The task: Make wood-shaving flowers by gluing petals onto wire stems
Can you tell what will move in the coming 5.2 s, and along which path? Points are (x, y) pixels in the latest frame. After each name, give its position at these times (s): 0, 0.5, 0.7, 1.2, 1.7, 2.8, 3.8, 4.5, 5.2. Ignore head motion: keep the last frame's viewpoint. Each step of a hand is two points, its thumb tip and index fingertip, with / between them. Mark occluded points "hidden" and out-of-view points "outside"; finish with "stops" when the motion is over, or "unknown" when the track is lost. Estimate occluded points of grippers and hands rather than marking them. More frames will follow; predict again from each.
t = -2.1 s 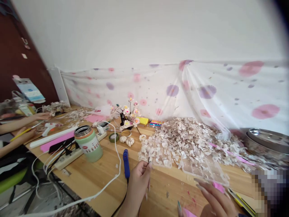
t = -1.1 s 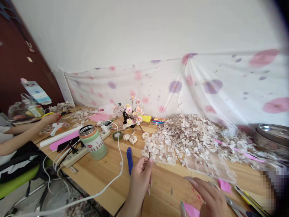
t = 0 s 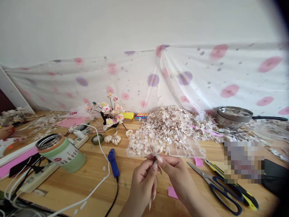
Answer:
wood-shaving flower on wire stem: (155, 149) (158, 150) (158, 150) (161, 154) (165, 162) (161, 154) (163, 156) (167, 158) (164, 158)
left hand: (158, 163)/(159, 173) (155, 161)/(159, 174) (154, 162)/(158, 175) (156, 168)/(158, 181) (162, 176)/(163, 191) (156, 170)/(157, 178) (159, 171)/(165, 186) (162, 172)/(165, 188) (158, 172)/(162, 186)
right hand: (156, 159)/(149, 157) (156, 157)/(151, 157) (157, 157)/(152, 155) (160, 160)/(155, 159) (163, 168)/(157, 168) (161, 161)/(155, 170) (161, 163)/(155, 164) (166, 168)/(161, 165) (167, 175)/(161, 165)

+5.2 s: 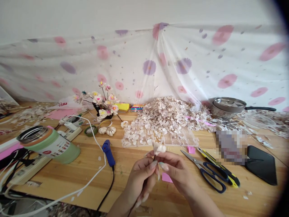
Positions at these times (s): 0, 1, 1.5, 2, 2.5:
wood-shaving flower on wire stem: (158, 148) (162, 164) (150, 136) (121, 133) (133, 156)
left hand: (152, 161)/(156, 174) (157, 168)/(163, 168) (150, 149)/(152, 150) (126, 143)/(131, 145) (136, 157)/(137, 157)
right hand: (161, 165)/(155, 155) (164, 172)/(158, 151) (171, 156)/(173, 161) (189, 167)/(193, 181) (190, 160)/(190, 161)

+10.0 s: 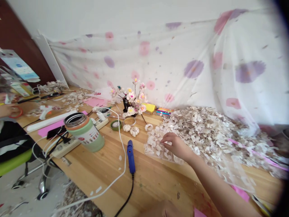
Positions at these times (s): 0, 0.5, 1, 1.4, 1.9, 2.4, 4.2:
wood-shaving flower on wire stem: hidden hidden (180, 190) (192, 209) (190, 178) (213, 216) outside
wood-shaving petal: (161, 143) (162, 175) stops
right hand: (162, 144)/(160, 145) (175, 190)/(167, 189) (187, 195)/(180, 200) outside (190, 201)/(189, 204) outside outside

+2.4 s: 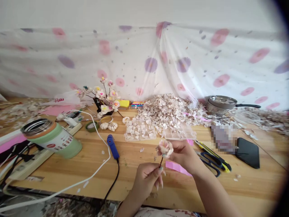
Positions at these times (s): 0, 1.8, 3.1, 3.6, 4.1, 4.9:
wood-shaving flower on wire stem: (165, 149) (180, 174) (103, 127) (123, 126) (146, 134) (147, 135)
blue hot glue gun: (113, 147) (113, 147) (111, 141) (149, 133) (156, 152) (158, 151)
right hand: (163, 157)/(159, 153) (174, 178)/(175, 181) (110, 146)/(111, 141) (143, 134)/(142, 136) (153, 156)/(157, 160) (154, 154)/(159, 159)

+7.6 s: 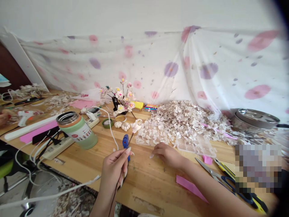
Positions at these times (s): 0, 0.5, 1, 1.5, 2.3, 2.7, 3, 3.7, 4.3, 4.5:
wood-shaving flower on wire stem: (136, 127) (144, 129) (148, 129) (150, 130) (171, 150) (170, 150) (170, 151) (170, 152) (167, 143) (169, 144)
wood-shaving petal: (151, 156) (153, 155) (153, 156) (157, 153) (179, 153) (175, 152) (174, 152) (173, 153) hidden hidden
left hand: (130, 148)/(132, 153) (139, 147)/(140, 153) (143, 147)/(143, 152) (145, 147)/(144, 153) (159, 159)/(158, 167) (158, 160)/(157, 168) (158, 161)/(158, 170) (160, 163)/(158, 171) (157, 156)/(157, 164) (159, 157)/(159, 165)
right hand: (159, 154)/(151, 157) (154, 154)/(152, 157) (154, 157)/(152, 157) (157, 152)/(155, 154) (180, 151)/(179, 156) (178, 152)/(174, 155) (176, 151)/(172, 154) (178, 153)/(174, 156) (181, 143)/(180, 146) (176, 144)/(177, 149)

